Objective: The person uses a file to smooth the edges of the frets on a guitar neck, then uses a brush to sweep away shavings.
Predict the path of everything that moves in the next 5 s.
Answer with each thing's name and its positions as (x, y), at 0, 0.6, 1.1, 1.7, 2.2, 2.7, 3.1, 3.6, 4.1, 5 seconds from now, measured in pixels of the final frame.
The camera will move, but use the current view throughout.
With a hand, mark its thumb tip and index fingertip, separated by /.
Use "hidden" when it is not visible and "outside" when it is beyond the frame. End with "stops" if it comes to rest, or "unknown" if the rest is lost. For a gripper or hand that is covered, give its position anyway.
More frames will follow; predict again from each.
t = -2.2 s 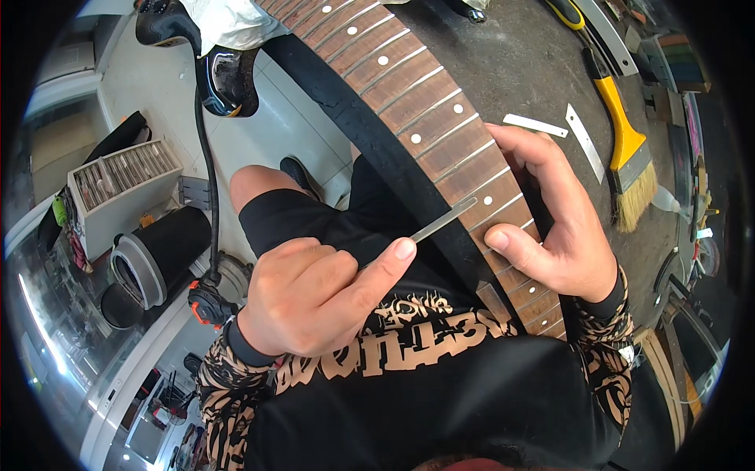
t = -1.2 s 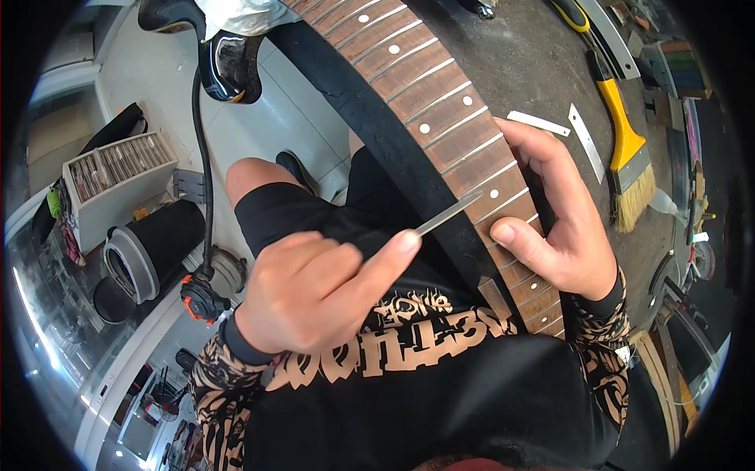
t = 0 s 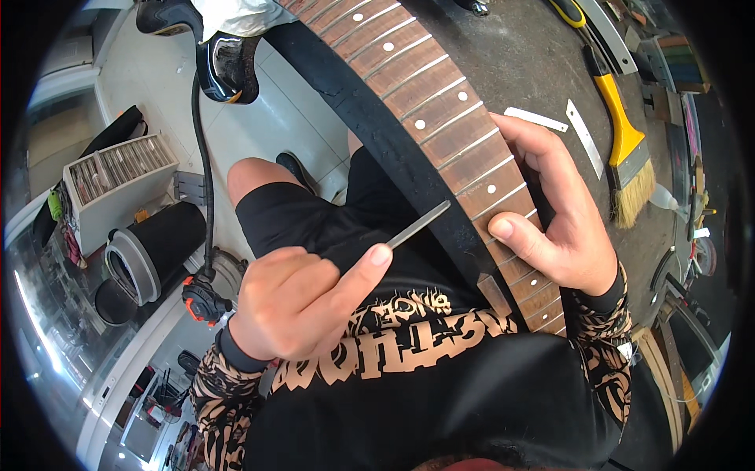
thin file with yellow handle: (396, 241) (456, 203) (403, 235) (401, 241) (409, 230) (427, 217) (406, 215) (387, 110) (522, 84) (522, 84)
steel utility blade with angled tip: (585, 138) (585, 138) (585, 138) (585, 138) (585, 138) (585, 138) (585, 138) (585, 138) (581, 126) (613, 116)
left hand: (332, 290)/(382, 250) (369, 271)/(432, 212) (343, 286)/(395, 245) (341, 290)/(393, 248) (344, 289)/(403, 234) (349, 276)/(411, 225) (340, 270)/(398, 223) (303, 172)/(352, 101) (422, 153)/(516, 130) (417, 109)/(448, 14)

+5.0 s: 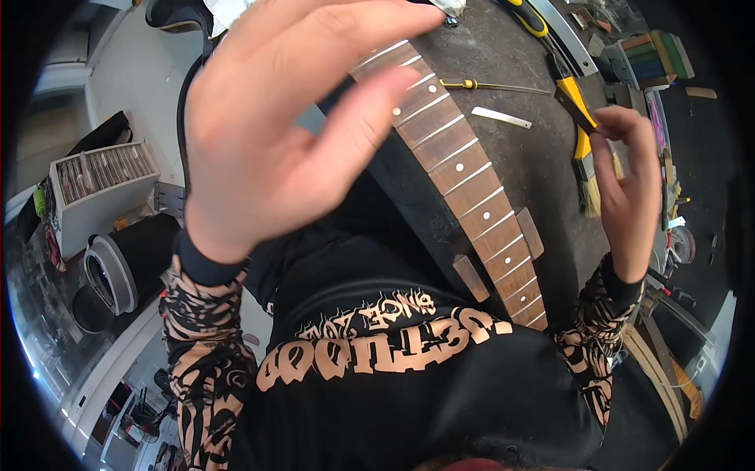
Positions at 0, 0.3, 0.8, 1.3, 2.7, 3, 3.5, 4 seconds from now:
steel utility blade with angled tip: (577, 112) (498, 201) (448, 165) (456, 189) (444, 194) (437, 191) (438, 200) (395, 175)
left hand: (396, 97)/(423, 16) (451, 229)/(486, 184) (411, 186)/(427, 174) (416, 204)/(437, 190) (403, 208)/(417, 195) (397, 206)/(413, 195) (396, 213)/(413, 202) (371, 196)/(376, 189)
right hand: (592, 135)/(600, 120) (508, 205)/(517, 203) (479, 162)/(475, 138) (481, 180)/(485, 163) (472, 181)/(478, 166) (468, 178)/(473, 167) (468, 183)/(470, 168) (545, 116)/(565, 68)

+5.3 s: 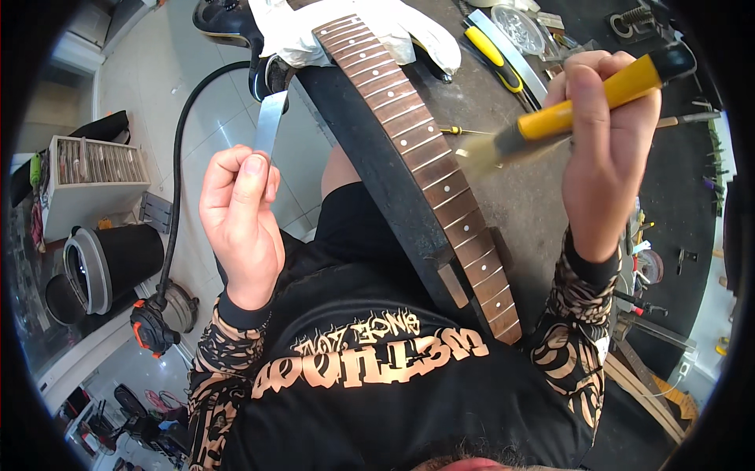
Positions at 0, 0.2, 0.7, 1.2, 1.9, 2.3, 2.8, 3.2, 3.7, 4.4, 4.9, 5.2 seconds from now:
steel utility blade with angled tip: (269, 127) (289, 123) (294, 119) (306, 118) (224, 119) (224, 121) (275, 110) (387, 166) (460, 201) (457, 208) (459, 206) (466, 217)
yellow-handled paintbrush: (552, 121) (531, 107) (482, 144) (564, 140) (516, 58) (560, 171) (552, 188) (565, 205) stops
left hand: (250, 159)/(259, 162) (262, 156)/(273, 155) (271, 154)/(279, 149) (284, 154)/(301, 146) (219, 146)/(231, 161) (218, 144)/(233, 159) (264, 137)/(274, 141) (365, 182)/(365, 171) (415, 215)/(439, 203) (419, 218)/(438, 211) (424, 216)/(442, 210) (428, 226)/(451, 218)
right hand: (575, 78)/(592, 65) (510, 88)/(545, 69) (499, 103)/(510, 60) (573, 96)/(576, 79) (448, 60)/(472, 22) (551, 119)/(564, 107) (544, 167)/(555, 147) (538, 158)/(536, 135) (476, 198)/(484, 172) (472, 202)/(484, 185) (475, 202)/(486, 185) (477, 212)/(489, 195)

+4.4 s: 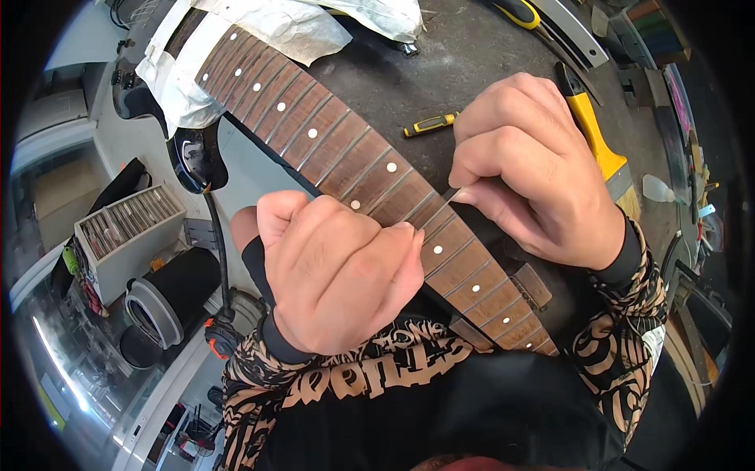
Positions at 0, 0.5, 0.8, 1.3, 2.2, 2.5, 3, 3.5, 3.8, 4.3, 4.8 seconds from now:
steel utility blade with angled tip: (436, 212) (441, 207) (455, 216) (454, 218) (441, 217) (430, 202) (438, 207) (431, 206) (443, 223) (436, 230) (436, 229)
left hand: (395, 230)/(403, 231) (401, 225)/(409, 228) (412, 233)/(425, 233) (413, 230)/(429, 232) (401, 227)/(414, 233) (399, 222)/(410, 225) (401, 225)/(408, 228) (400, 224)/(407, 226) (407, 235)/(416, 239) (402, 239)/(411, 247) (401, 235)/(407, 246)
right hand: (463, 190)/(466, 174) (468, 188)/(470, 171) (475, 198)/(481, 181) (474, 200)/(480, 184) (462, 201)/(472, 187) (449, 189)/(460, 174) (462, 191)/(464, 174) (456, 189)/(459, 180) (468, 201)/(470, 193) (462, 209)/(462, 202) (462, 210)/(456, 203)

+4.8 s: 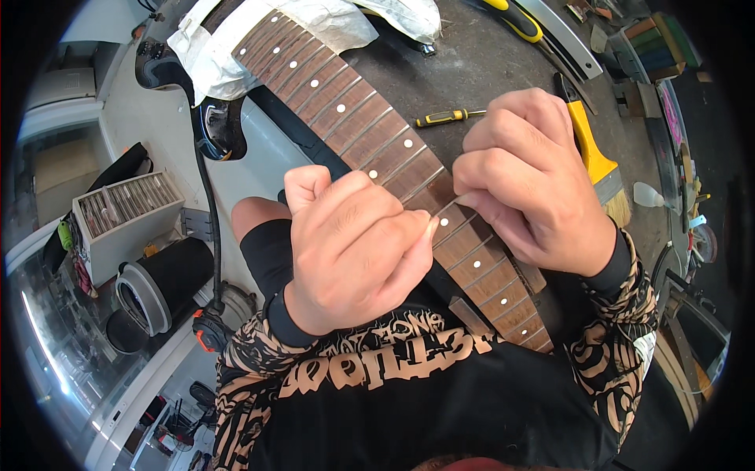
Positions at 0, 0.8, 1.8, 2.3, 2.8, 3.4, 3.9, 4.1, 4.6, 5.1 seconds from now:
steel utility blade with angled tip: (445, 207) (438, 192) (432, 194) (421, 184) (430, 214) (416, 193) (415, 192) (418, 199) (413, 201) (414, 207)
left hand: (410, 214)/(418, 219) (406, 201)/(414, 209) (404, 203)/(410, 208) (393, 200)/(400, 201) (396, 222)/(407, 220) (392, 205)/(396, 211) (396, 208)/(395, 212) (394, 209)/(395, 215) (386, 211)/(390, 216) (386, 213)/(391, 218)
right hand: (469, 193)/(466, 181) (466, 177)/(467, 166) (461, 180)/(457, 167) (449, 173)/(446, 158) (453, 201)/(451, 189) (443, 186)/(439, 171) (440, 182)/(436, 168) (445, 190)/(440, 172) stops

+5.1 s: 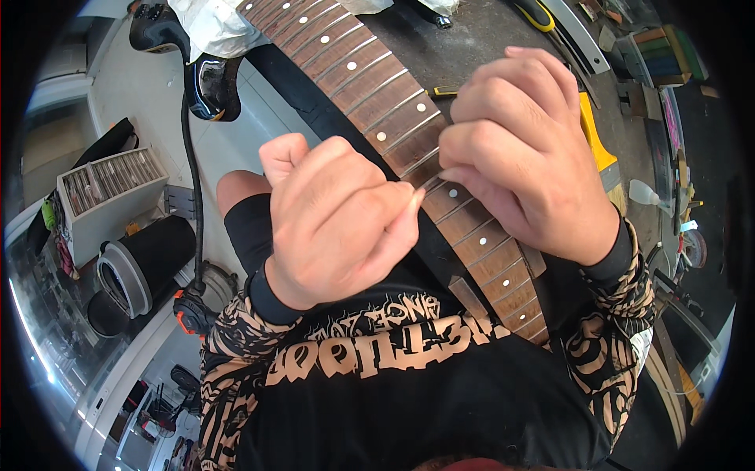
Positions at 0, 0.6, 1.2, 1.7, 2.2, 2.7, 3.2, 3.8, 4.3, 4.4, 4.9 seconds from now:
steel utility blade with angled tip: (429, 183) (435, 196) (421, 176) (431, 193) (425, 191) (420, 192) (411, 189) (399, 170) (417, 178) (423, 200) (418, 193)
left hand: (396, 188)/(406, 191) (404, 201)/(407, 208) (393, 183)/(399, 189) (399, 197)/(409, 202) (394, 194)/(404, 199) (391, 198)/(399, 203) (386, 196)/(393, 200) (375, 175)/(378, 186) (386, 191)/(391, 193) (390, 203)/(398, 205) (388, 200)/(393, 204)
right hand: (460, 168)/(458, 149) (456, 185)/(456, 167) (449, 174)/(446, 154) (453, 180)/(454, 169) (447, 177)/(448, 164) (442, 179)/(442, 165) (436, 179)/(431, 167) (432, 158)/(426, 138) (449, 180)/(440, 152) (450, 190)/(444, 170) (445, 177)/(441, 164)

